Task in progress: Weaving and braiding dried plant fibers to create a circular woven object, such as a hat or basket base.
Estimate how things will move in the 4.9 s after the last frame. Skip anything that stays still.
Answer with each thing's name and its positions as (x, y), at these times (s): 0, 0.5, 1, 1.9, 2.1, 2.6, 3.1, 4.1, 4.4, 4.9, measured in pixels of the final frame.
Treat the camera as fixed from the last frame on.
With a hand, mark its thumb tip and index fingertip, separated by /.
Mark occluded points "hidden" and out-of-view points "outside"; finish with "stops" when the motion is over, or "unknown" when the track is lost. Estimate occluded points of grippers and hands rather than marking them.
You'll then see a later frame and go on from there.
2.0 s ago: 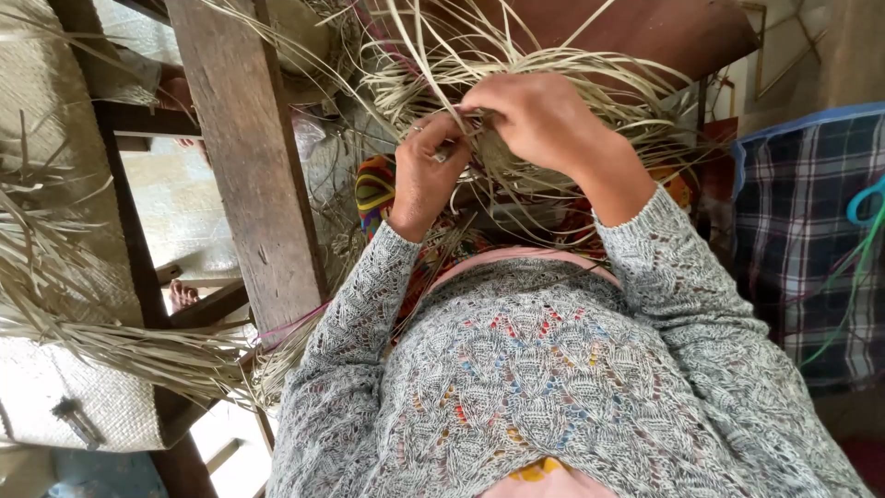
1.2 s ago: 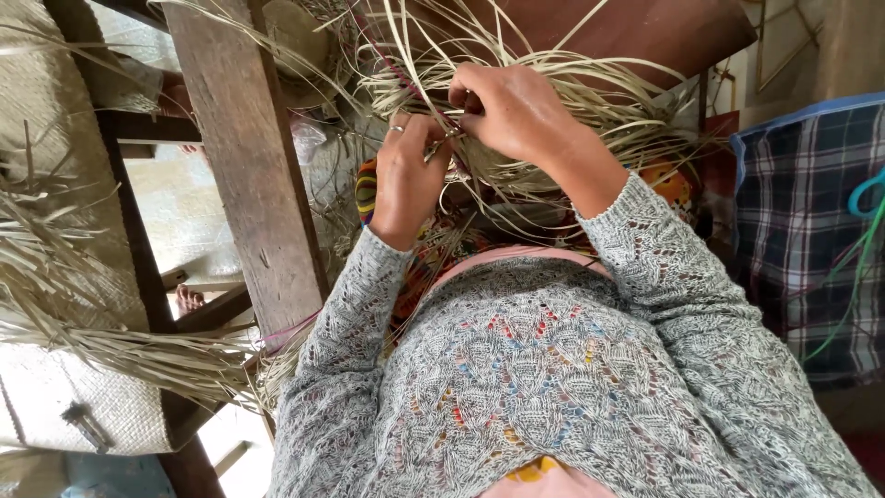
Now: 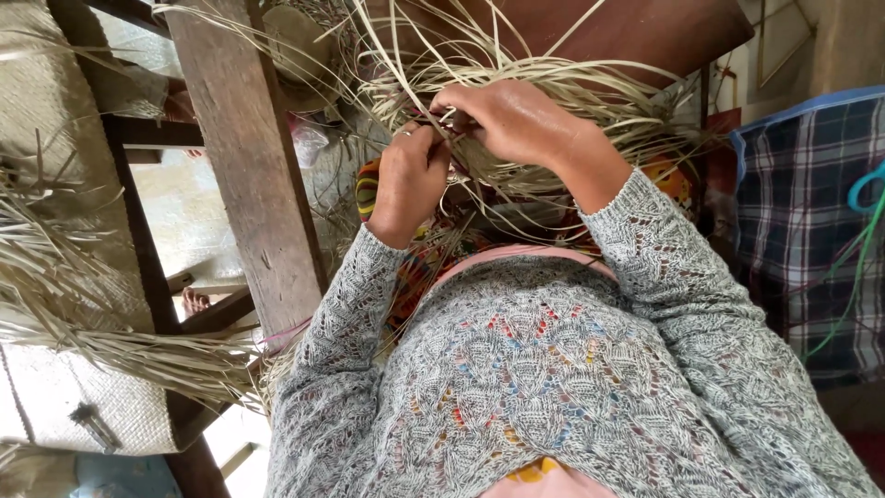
left hand: (444, 143)/(440, 157) (454, 157)/(460, 163) (458, 156)/(462, 158) (466, 148)/(474, 147) (466, 150)/(473, 148) (461, 144)/(473, 144) (462, 150)/(471, 151) (467, 157)/(473, 155) (465, 153)/(469, 151) (462, 145)/(465, 159)
right hand: (476, 129)/(440, 108) (484, 140)/(444, 112) (450, 137)/(449, 136) (468, 161)/(471, 165) (483, 139)/(488, 146) (484, 153)/(481, 153) (492, 169)/(486, 173) (471, 135)/(477, 137) (472, 139)/(457, 135) (484, 164)/(501, 172)

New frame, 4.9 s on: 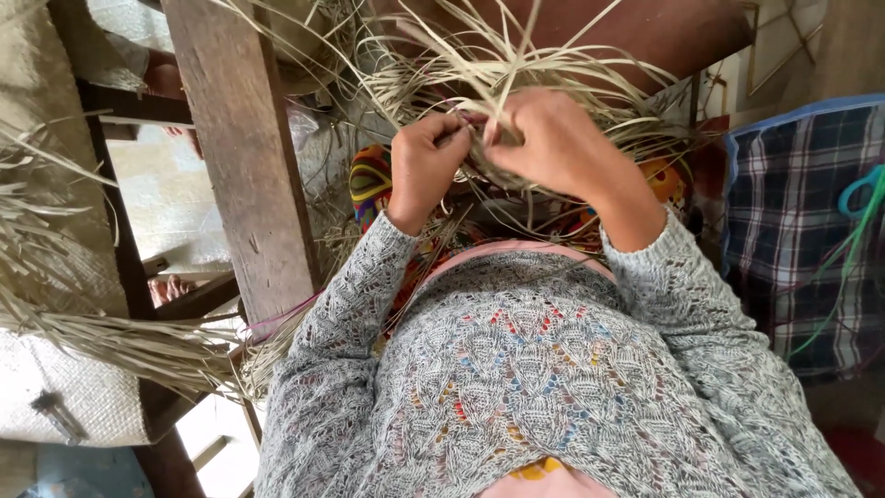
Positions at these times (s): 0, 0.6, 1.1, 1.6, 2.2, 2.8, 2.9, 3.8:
left hand: (468, 131)/(470, 145) (468, 125)/(469, 107) (459, 129)/(466, 127) (480, 144)/(472, 138) (464, 135)/(462, 141) (468, 137)/(460, 153) (473, 139)/(463, 152) (460, 142)/(464, 144)
right hand: (490, 151)/(507, 160) (482, 148)/(487, 136) (487, 166)/(479, 159) (477, 121)/(476, 129) (471, 111)/(476, 124) (485, 146)/(499, 159) (486, 164)/(500, 168) (488, 119)/(484, 128)

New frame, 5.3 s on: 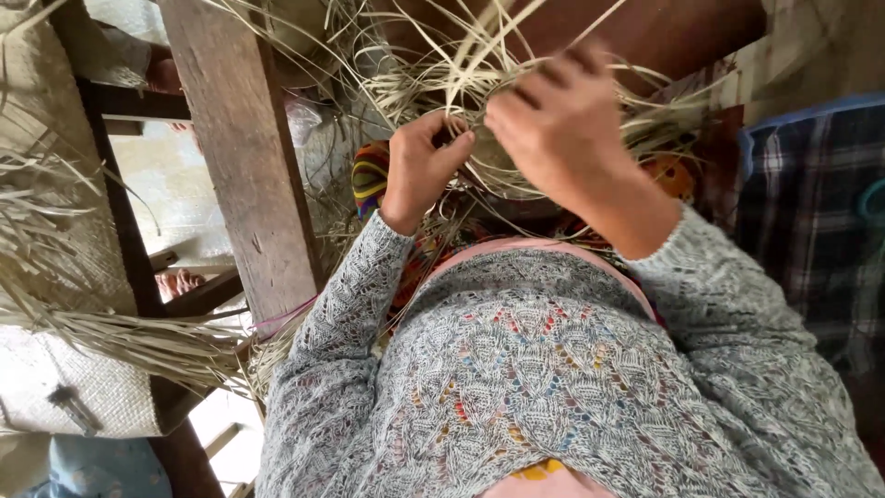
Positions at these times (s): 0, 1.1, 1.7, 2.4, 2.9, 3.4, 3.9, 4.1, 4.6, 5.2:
partly woven round straw piece with loose fibers: (506, 144) (505, 120) (487, 131) (494, 130) (495, 138) (499, 137) (500, 128) (498, 133) (496, 134) (491, 133)
left hand: (472, 136)/(473, 141) (468, 117)/(466, 125) (465, 123)/(464, 122) (470, 126)/(471, 127) (463, 124)/(468, 123) (466, 128)/(468, 125) (465, 128)/(462, 116) (475, 130)/(464, 121) (455, 118)/(449, 93) (447, 90)/(441, 83)
right hand: (486, 89)/(493, 105) outside (456, 110)/(453, 108) outside (466, 110)/(483, 98) (483, 160)/(496, 164) (505, 233)/(501, 231) (473, 133)/(465, 121) (445, 89)/(478, 97) (422, 66)/(451, 94)

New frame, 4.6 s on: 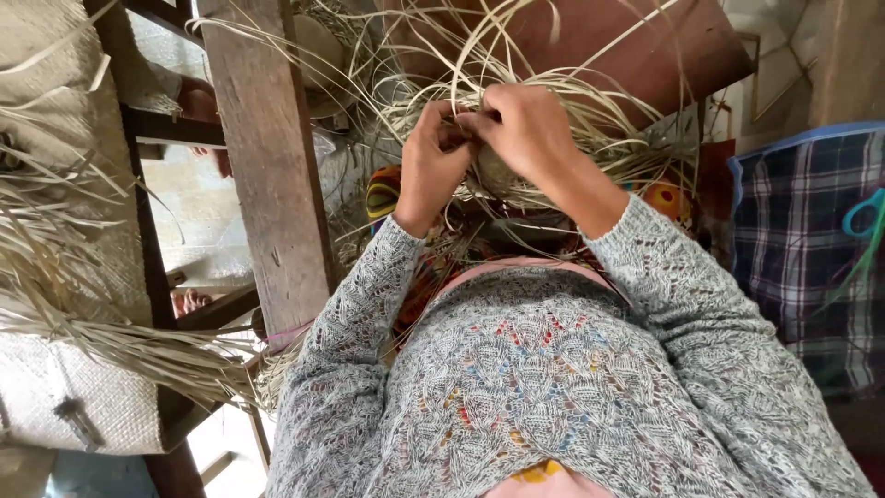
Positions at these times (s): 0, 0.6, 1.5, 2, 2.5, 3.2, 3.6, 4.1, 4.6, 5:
partly woven round straw piece with loose fibers: (506, 158) (503, 154) (500, 161) (498, 161) (499, 159) (499, 166) (495, 168) (500, 173) stops
left hand: (469, 143)/(465, 120) (464, 117)/(457, 112) (367, 116)/(380, 116) (396, 117)/(397, 100) (321, 91)/(335, 90) (458, 146)/(457, 159) (457, 156)/(458, 158) (455, 164)/(457, 171) (456, 170)/(464, 169) (458, 171)/(464, 170)
right hand: (460, 117)/(490, 125) (446, 93)/(471, 117) (465, 150)/(469, 149) (466, 149)/(473, 147) (470, 143)/(469, 139) (484, 143)/(459, 107) (478, 146)/(466, 143) (473, 154)/(462, 158) (465, 145)/(464, 143) (465, 156)/(454, 147)

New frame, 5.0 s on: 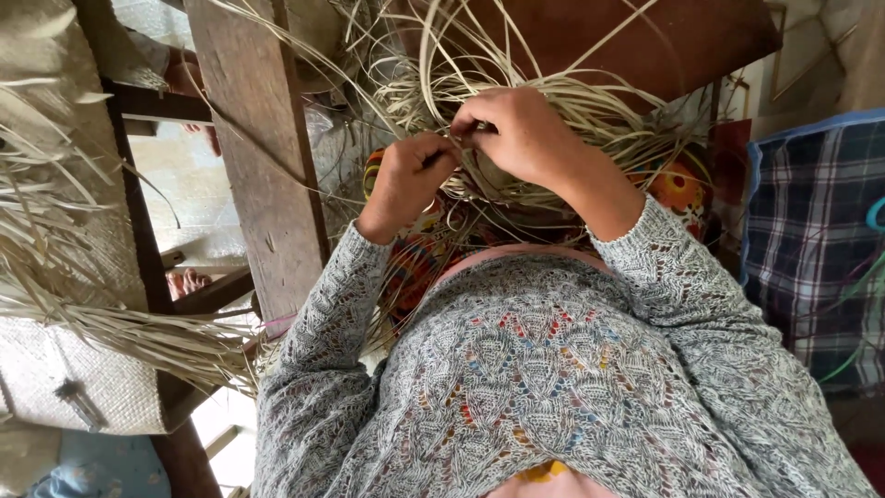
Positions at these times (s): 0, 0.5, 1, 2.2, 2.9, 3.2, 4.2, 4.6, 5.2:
right hand: (466, 139)/(454, 130) (462, 135)/(458, 126) (461, 137)/(467, 144) (496, 168)/(488, 174) (495, 185)/(489, 175) (472, 184)/(471, 174) (468, 134)/(467, 141) (475, 187)/(474, 182) (482, 179)/(482, 187)

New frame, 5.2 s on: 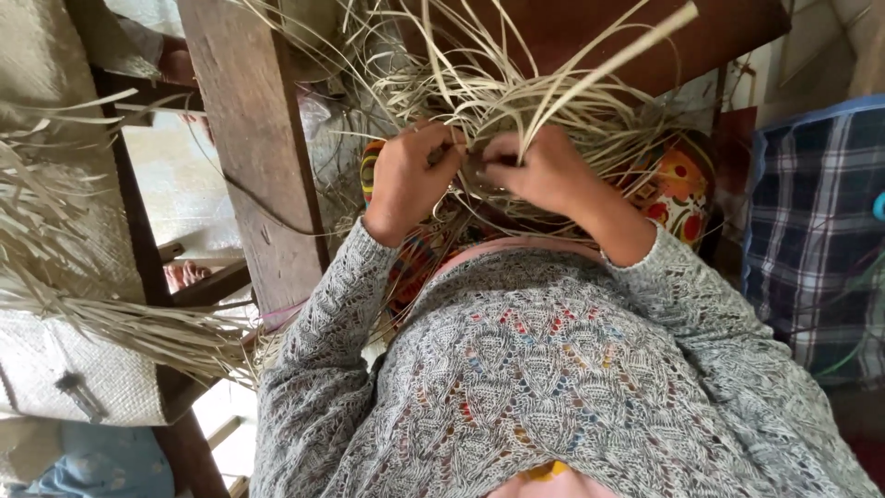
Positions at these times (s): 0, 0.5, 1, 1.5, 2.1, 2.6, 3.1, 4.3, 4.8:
right hand: (480, 169)/(481, 177) (472, 167)/(478, 177) (476, 144)/(477, 148) (469, 126)/(469, 131) (473, 187)/(481, 186) (482, 181)/(487, 179) (477, 171)/(475, 163) (510, 115)/(515, 126) (511, 137)/(515, 145)

